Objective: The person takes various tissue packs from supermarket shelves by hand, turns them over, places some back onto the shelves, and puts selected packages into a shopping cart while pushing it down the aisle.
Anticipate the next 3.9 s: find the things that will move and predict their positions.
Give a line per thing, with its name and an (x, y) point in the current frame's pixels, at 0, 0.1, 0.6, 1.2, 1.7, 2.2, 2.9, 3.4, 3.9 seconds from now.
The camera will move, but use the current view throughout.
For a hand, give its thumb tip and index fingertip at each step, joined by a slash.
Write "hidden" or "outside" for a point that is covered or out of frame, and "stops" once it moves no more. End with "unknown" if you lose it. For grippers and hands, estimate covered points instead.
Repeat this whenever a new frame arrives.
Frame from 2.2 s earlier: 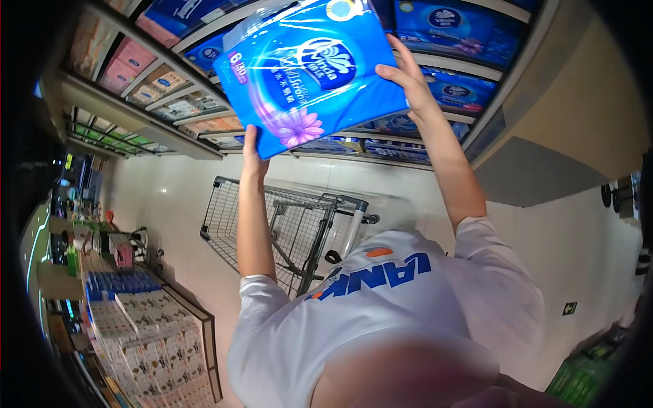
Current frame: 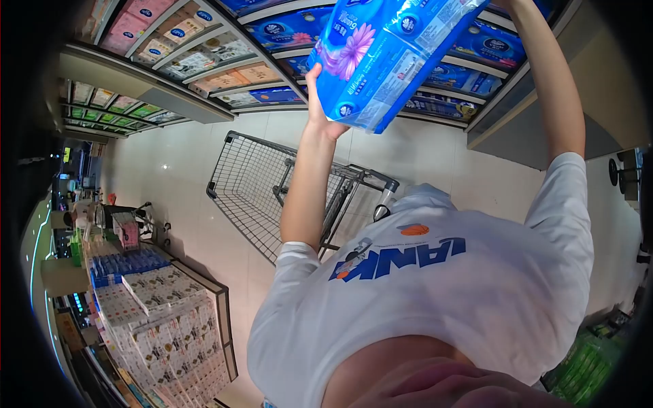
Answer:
blue Vinda 6-pack of tissues: (393, 46) (396, 52) (399, 50) (385, 22) (262, 167) (271, 208) (275, 172) stops
metal wire shopping cart: (286, 194) (286, 194) (286, 194) (286, 194) (286, 194) (286, 194) (267, 177) (266, 166) (264, 163)
left hand: (315, 64)/(355, 57) (327, 72)/(365, 66) (362, 70)/(395, 68) (256, 22)/(309, 14) (241, 203)/(249, 186) (275, 211)/(287, 215) (323, 159)/(329, 169) (319, 145)/(320, 149) (316, 146)/(319, 148)
right hand: outside outside outside (489, 10)/outside (401, 162)/(394, 152) (433, 158)/(427, 161) outside unknown

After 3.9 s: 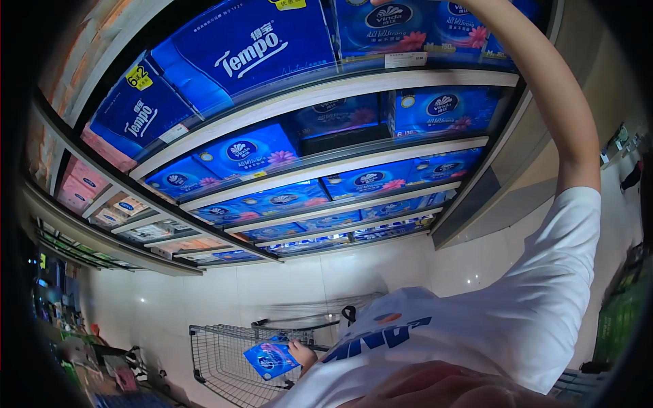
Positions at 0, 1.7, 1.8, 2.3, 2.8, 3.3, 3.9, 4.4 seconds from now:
blue Vinda M 3-pack of tissues: (459, 23) (376, 122) (365, 113) (338, 106) (334, 107) (340, 113) (373, 129) (351, 137)
metal wire shopping cart: (253, 362) outside stops
left hand: (297, 342)/(300, 341) (328, 297)/(311, 244) (320, 286)/(306, 237) (309, 264)/(291, 216) (302, 269)/(274, 222) (294, 279)/(275, 227) (337, 296)/(301, 234) (360, 300)/(316, 229)

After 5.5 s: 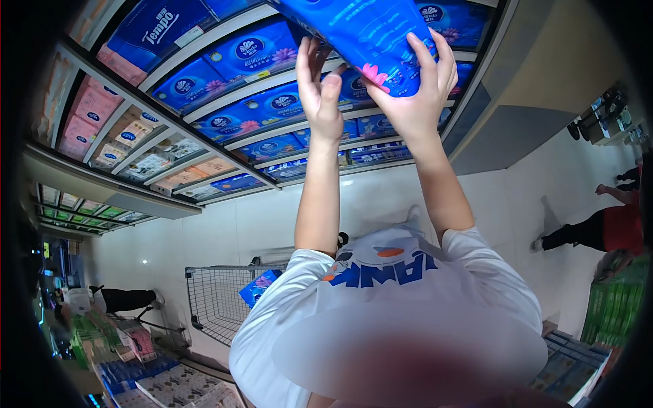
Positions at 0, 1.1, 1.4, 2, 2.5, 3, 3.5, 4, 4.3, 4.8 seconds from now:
blue Vinda M 3-pack of tissues: (367, 36) (400, 40) (386, 36) (363, 38) (370, 56) (393, 68) (392, 69) (388, 74) (389, 73) (380, 83)
left hand: (333, 71)/(305, 40) (417, 107)/(383, 65) (406, 100)/(351, 54) (384, 95)/(332, 51) (375, 72)/(319, 9) (393, 127)/(366, 69) (397, 155)/(374, 127) (362, 189)/(340, 165) (284, 306)/(268, 309) (296, 272)/(298, 274)

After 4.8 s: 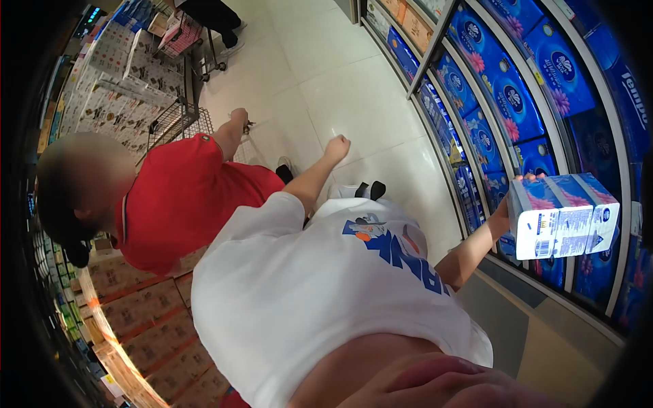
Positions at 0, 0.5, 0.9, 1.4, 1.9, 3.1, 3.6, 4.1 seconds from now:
blue Vinda M 3-pack of tissues: (563, 216) (599, 242) (604, 269) (586, 279) (596, 244) (508, 323) (535, 315) (573, 290)
metal wire shopping cart: (179, 128) (179, 128) (179, 128) (179, 128) (187, 193) (179, 187) (224, 179) (291, 149)
left hand: (346, 142)/(343, 145) (343, 206)/(339, 211) (459, 221)/(454, 218) (517, 287)/(533, 263) (252, 216)/(246, 210) (224, 211)/(217, 208) (293, 215)/(281, 209) (385, 194)/(375, 180)
right hand: (549, 222)/(544, 175) (582, 244)/(589, 209) (589, 276)/(601, 238) (575, 281)/(585, 244) (585, 265)/(592, 237) (480, 330)/(500, 292) (513, 310)/(528, 274) (553, 297)/(565, 254)

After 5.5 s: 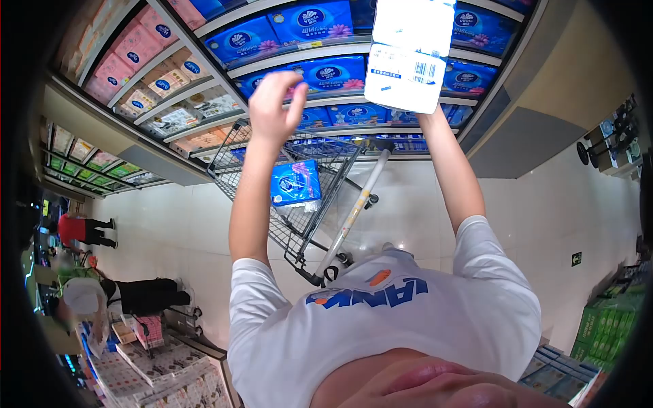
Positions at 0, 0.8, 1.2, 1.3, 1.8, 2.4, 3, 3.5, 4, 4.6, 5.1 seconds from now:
blue Vinda M 3-pack of tissues: (410, 41) (431, 57) (406, 49) (398, 50) (406, 42) (279, 176) (238, 207) stops
metal wire shopping cart: (291, 194) (291, 194) (291, 194) (291, 194) (291, 194) (291, 194) (286, 182) (272, 184) (234, 186) (236, 183) (219, 191)
left hand: (307, 88)/(303, 82) (423, 117)/(389, 79) (358, 72)/(347, 57) (345, 61)/(355, 51) (317, 36)/(379, 50) (266, 189)/(277, 181) (305, 223)/(312, 228) (300, 243)/(291, 239) (269, 237)/(263, 237) (257, 238)/(251, 234) unknown
right hand: (433, 58)/(405, 46) (441, 68)/(419, 62) (434, 67)/(447, 56) (443, 72)/(454, 47) (438, 44)/(453, 19) (396, 230)/(388, 215) (354, 187)/(362, 183) (336, 195)/(341, 197) outside outside outside

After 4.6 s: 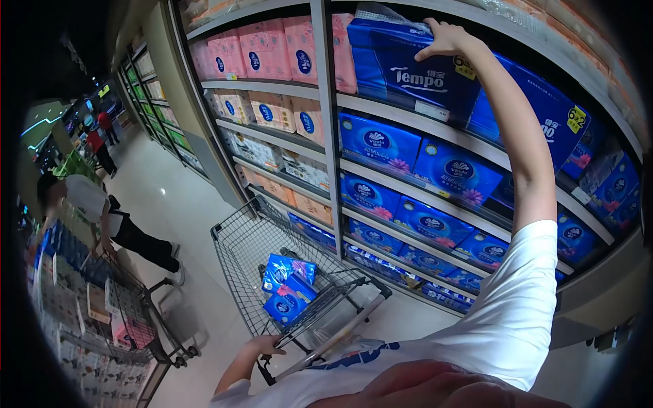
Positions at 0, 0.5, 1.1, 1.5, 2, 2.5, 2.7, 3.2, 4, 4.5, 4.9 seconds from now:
dark blue Tempo tissue pack: (416, 69) (409, 75) (344, 183) (386, 198) (469, 126) (464, 167) (463, 178) (440, 228) (431, 252) (453, 256) (393, 283)
metal wire shopping cart: (286, 275) (268, 284) stops
left hand: (282, 349)/(276, 336) (78, 57)/(89, 46) (293, 239)/(317, 220) (322, 257)/(348, 238) (333, 160)/(339, 145) (375, 209)/(376, 181) (376, 216)/(379, 187) (342, 257)/(353, 232) (331, 273)/(349, 251) (381, 233)/(396, 224) unknown
right hand: (423, 59)/(428, 18) (432, 66)/(420, 10) (332, 211)/(359, 116) (473, 286)/(489, 236) (552, 217)/(550, 193) (538, 247)/(526, 227) (534, 271)/(534, 235) (507, 321)/(512, 281) (504, 339)/(497, 314) (451, 383)/(540, 359) (377, 372)/(418, 328)

